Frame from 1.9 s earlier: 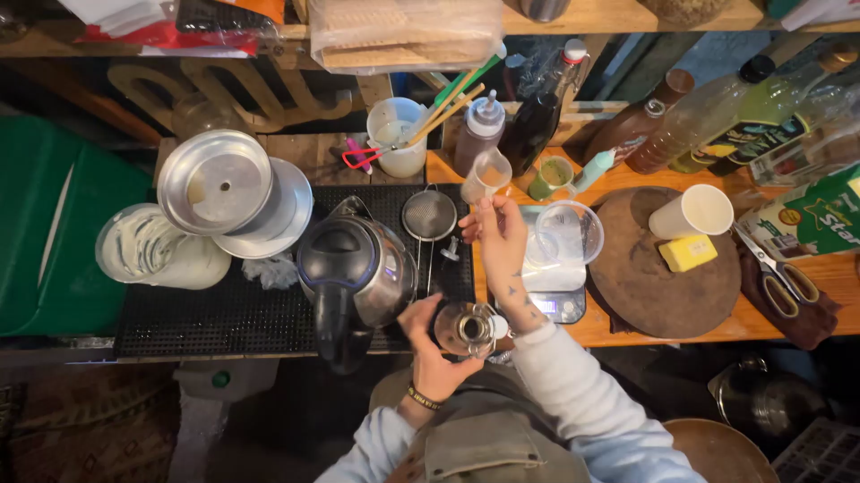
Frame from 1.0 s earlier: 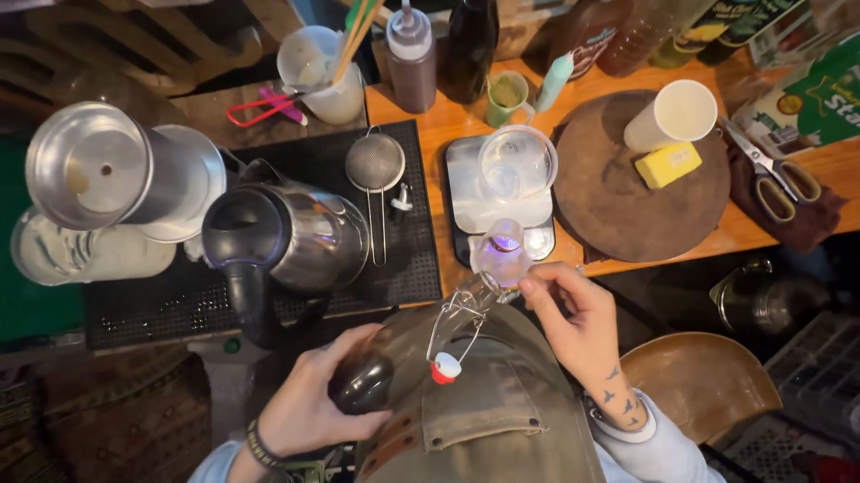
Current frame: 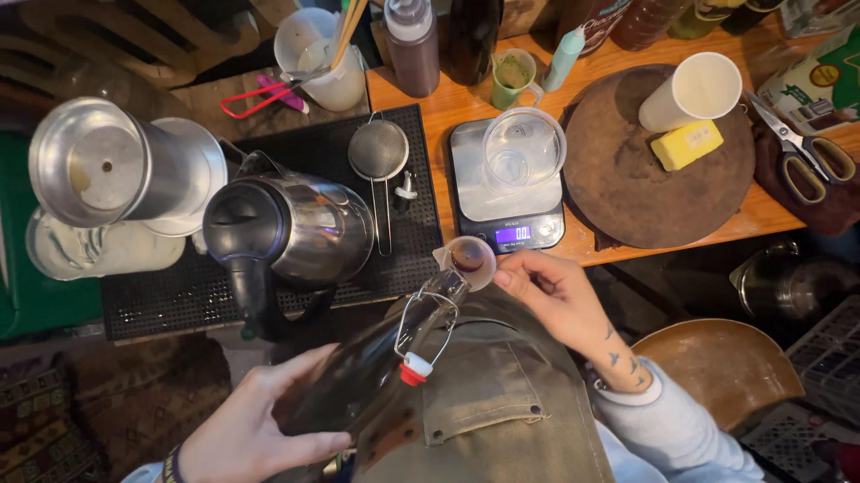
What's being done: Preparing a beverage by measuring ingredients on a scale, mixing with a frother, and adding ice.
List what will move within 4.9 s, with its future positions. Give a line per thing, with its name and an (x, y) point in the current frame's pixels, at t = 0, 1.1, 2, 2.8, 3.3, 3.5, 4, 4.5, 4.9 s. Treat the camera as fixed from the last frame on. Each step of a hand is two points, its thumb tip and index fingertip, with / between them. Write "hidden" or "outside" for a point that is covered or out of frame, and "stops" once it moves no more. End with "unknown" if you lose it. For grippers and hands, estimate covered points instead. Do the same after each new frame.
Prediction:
clear swing-top glass bottle: (370, 362) (242, 382) (208, 422) (195, 365) (190, 415) (188, 386) (297, 381) (390, 299) (424, 261)
small clear measuring cup: (466, 263) (472, 190) (464, 192) (460, 192) (457, 197) (455, 199) (465, 205) (480, 201) (563, 158)
left hand: (353, 443)/(364, 359) outside/(228, 368) outside/(257, 436) (85, 418)/(214, 355) outside (64, 457)/(218, 347) (243, 457)/(323, 406) (389, 379)/(407, 288) (444, 324)/(429, 257)
right hand: (498, 277)/(495, 286) (524, 178)/(536, 221) (518, 175)/(527, 220) (514, 173)/(515, 213) (512, 175)/(521, 220) (509, 179)/(519, 222) (511, 185)/(520, 223) (528, 199)/(540, 233) (622, 156)/(607, 180)

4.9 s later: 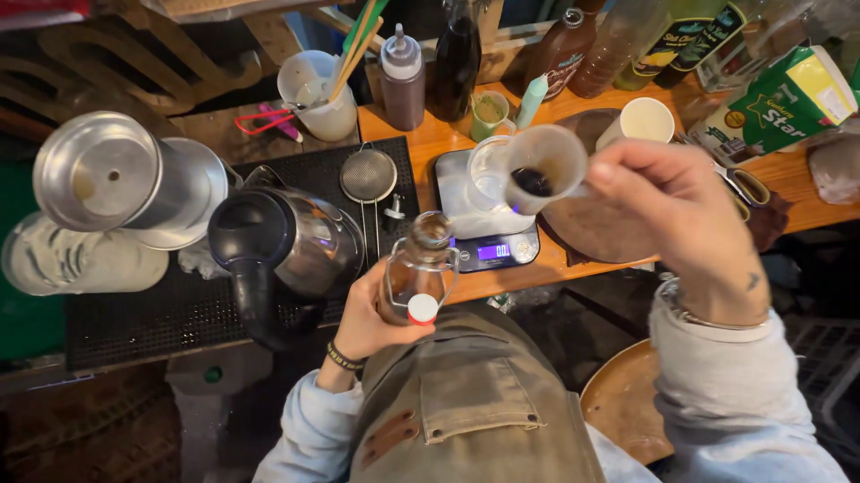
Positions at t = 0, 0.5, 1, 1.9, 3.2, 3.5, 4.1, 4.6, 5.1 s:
small clear measuring cup: (542, 169) (525, 154) (536, 136) (597, 63) (593, 173) stops
left hand: (436, 331)/(420, 268) (440, 293)/(408, 242) (452, 292)/(415, 240) (444, 280)/(413, 241) (445, 283)/(405, 236) stops
right hand: (589, 164)/(578, 185) (556, 165)/(563, 159) (536, 171)/(548, 177) (598, 122)/(601, 125) (605, 186)/(600, 194) (606, 186)/(618, 186) (437, 293)/(457, 264) (433, 284)/(430, 274) (407, 266)/(403, 235)

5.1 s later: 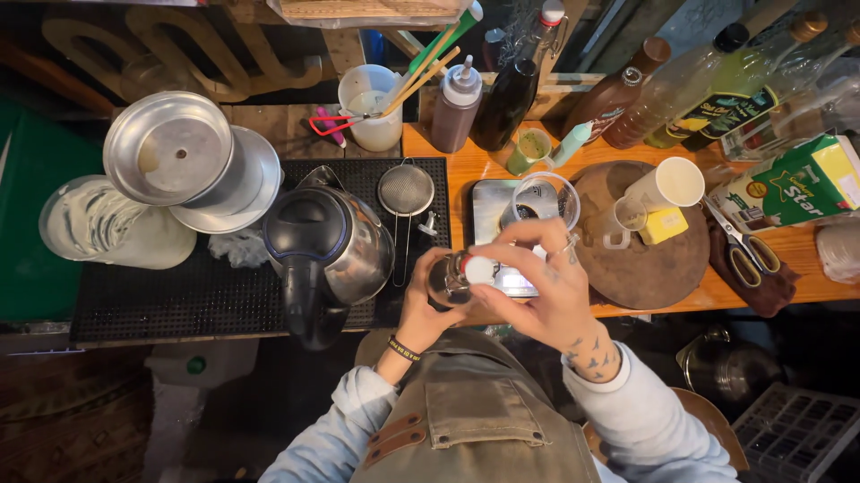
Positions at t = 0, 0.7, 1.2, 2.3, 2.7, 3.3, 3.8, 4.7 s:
clear swing-top glass bottle: (454, 278) (457, 282) (642, 140) (563, 93) (559, 101) stops
green Star condensed milk carton: (789, 186) (789, 186) (789, 186) (789, 186) (789, 186) (789, 186) (813, 176) (787, 248)
left hand: (475, 303)/(449, 251) (478, 313)/(446, 252) (452, 331)/(438, 298) (472, 323)/(479, 299) (535, 315)/(556, 272) (545, 322)/(559, 274) (505, 311)/(517, 288) (622, 319)/(622, 260)
right hand: (472, 281)/(476, 251) (454, 305)/(465, 262) (676, 141)/(734, 111) (573, 63)/(621, 31) (813, 220)/outside (760, 282)/(765, 278) (800, 188)/outside (783, 248)/outside

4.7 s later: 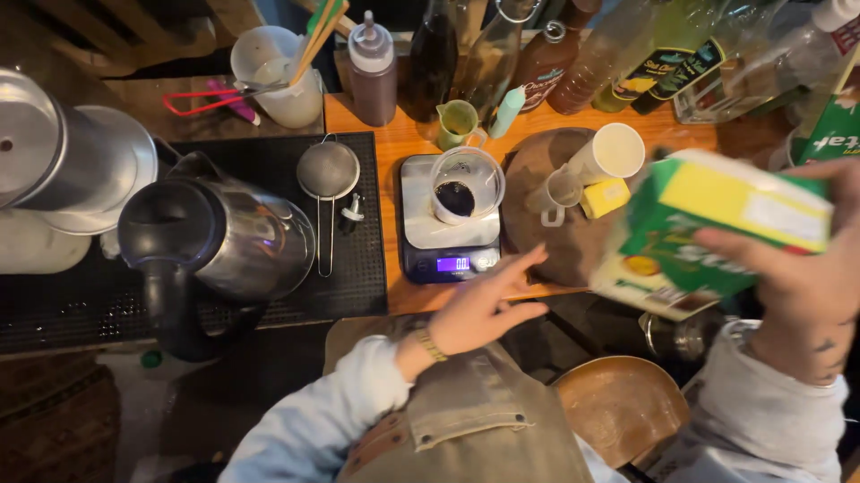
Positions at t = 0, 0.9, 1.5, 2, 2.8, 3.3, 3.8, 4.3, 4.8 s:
green Star condensed milk carton: (705, 235) (499, 245) (498, 244) (499, 248) (503, 255) (503, 254) (505, 255) (501, 252) (496, 248)
left hand: (542, 313)/(544, 249) (534, 303)/(539, 279) stops
right hand: (702, 234)/(789, 185) (539, 204)/(586, 164) (547, 206)/(593, 166) (549, 206)/(596, 167) (553, 210)/(599, 171) (554, 211)/(600, 171) (555, 210)/(603, 172) (554, 208)/(600, 170) (551, 206)/(598, 168)

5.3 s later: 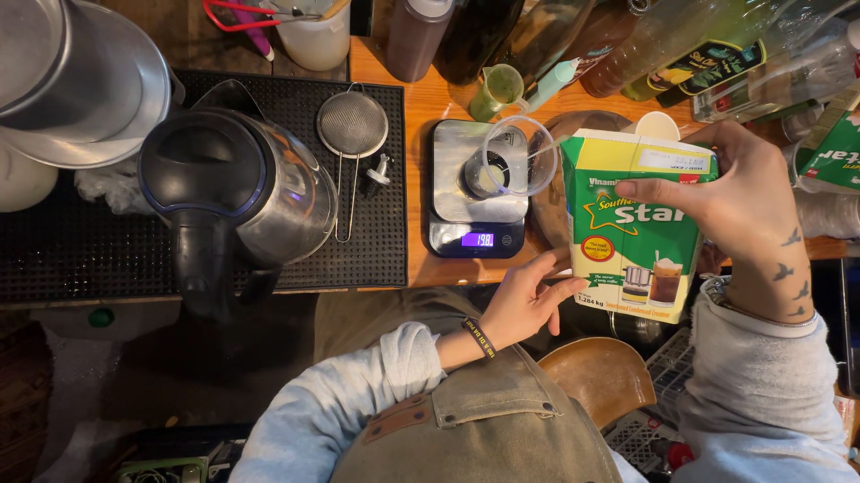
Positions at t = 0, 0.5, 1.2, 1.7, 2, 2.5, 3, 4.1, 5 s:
green Star condensed milk carton: (636, 224) (634, 224) (644, 209) (657, 194) (696, 217) (781, 336) (779, 271) (711, 183) (700, 168)
left hand: (582, 284)/(585, 262) (581, 284)/(585, 260) (557, 264)/(545, 217) (552, 329)/(555, 322) (599, 287)/(592, 277) (672, 361)/(656, 252) (546, 342)/(575, 295) (496, 323)/(507, 291) (481, 325)/(493, 295)
right hand: (622, 188)/(673, 154) (622, 186)/(672, 151) (640, 199)/(716, 166) (664, 194)/(752, 174) (721, 223)/(796, 212) (820, 357)/outside (801, 260)/(852, 296) (667, 200)/(737, 198) (669, 222)/(714, 231)

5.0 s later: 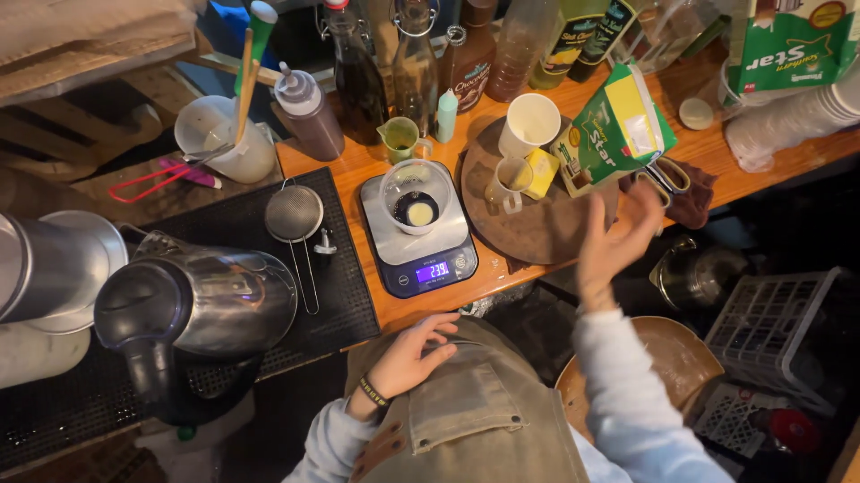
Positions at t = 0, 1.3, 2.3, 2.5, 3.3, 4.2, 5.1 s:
clear plastic drinking cup: (417, 197) (379, 242) (366, 314) (368, 313) (369, 318) (366, 318) (356, 324)
mint green handheld frother: (446, 117) (451, 106) (424, 312) (416, 312) (408, 346) (396, 357) (389, 362)
left hand: (453, 348)/(458, 316) (419, 256)/(321, 213) (386, 334)/(313, 293) (390, 333)/(321, 289) (387, 334)/(322, 298) (381, 330)/(323, 294) (376, 334)/(320, 307)
right hand: (595, 192)/(640, 185) (443, 114)/(460, 92) (417, 310)/(428, 297) (398, 322)/(414, 302) (383, 351)/(394, 346) (373, 364)/(382, 358) (368, 373)/(376, 368)

